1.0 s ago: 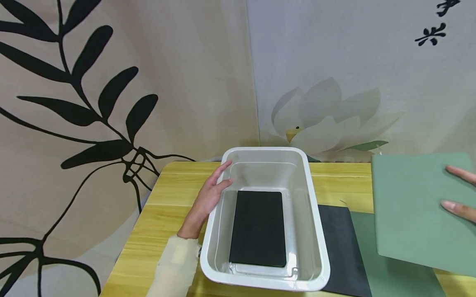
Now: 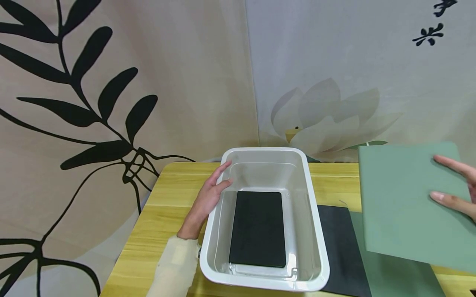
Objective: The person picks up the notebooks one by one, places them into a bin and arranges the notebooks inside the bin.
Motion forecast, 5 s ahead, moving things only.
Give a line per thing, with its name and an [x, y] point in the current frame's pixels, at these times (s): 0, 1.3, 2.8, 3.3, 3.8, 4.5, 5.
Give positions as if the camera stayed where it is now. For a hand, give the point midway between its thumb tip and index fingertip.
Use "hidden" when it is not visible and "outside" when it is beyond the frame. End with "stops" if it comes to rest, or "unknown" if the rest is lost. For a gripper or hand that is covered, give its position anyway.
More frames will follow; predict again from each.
green notebook: [413, 201] [387, 186] [346, 179] [338, 175] [327, 174] [304, 177] [296, 179]
right hand: [430, 173] [398, 157] [353, 151] [343, 146] [331, 144] [306, 147] [297, 150]

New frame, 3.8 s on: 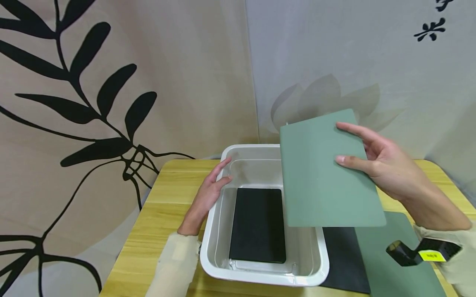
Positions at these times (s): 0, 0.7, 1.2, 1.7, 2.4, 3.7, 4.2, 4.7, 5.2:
green notebook: [327, 171] [304, 174] [296, 176] [288, 178] [277, 184] [259, 193] [253, 194] [251, 195] [248, 198]
right hand: [331, 141] [306, 144] [297, 147] [289, 149] [277, 155] [260, 162] [254, 163] [253, 165] [249, 169]

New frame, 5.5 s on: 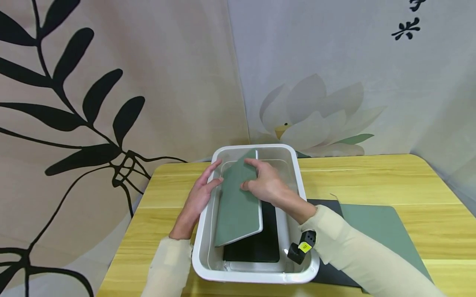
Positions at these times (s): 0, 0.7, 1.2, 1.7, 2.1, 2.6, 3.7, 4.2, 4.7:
green notebook: [238, 200] [238, 203] [238, 203] [240, 205] [240, 208] [240, 212] [242, 215] stops
right hand: [238, 172] [237, 175] [238, 176] [239, 177] [239, 180] [238, 183] [238, 187] stops

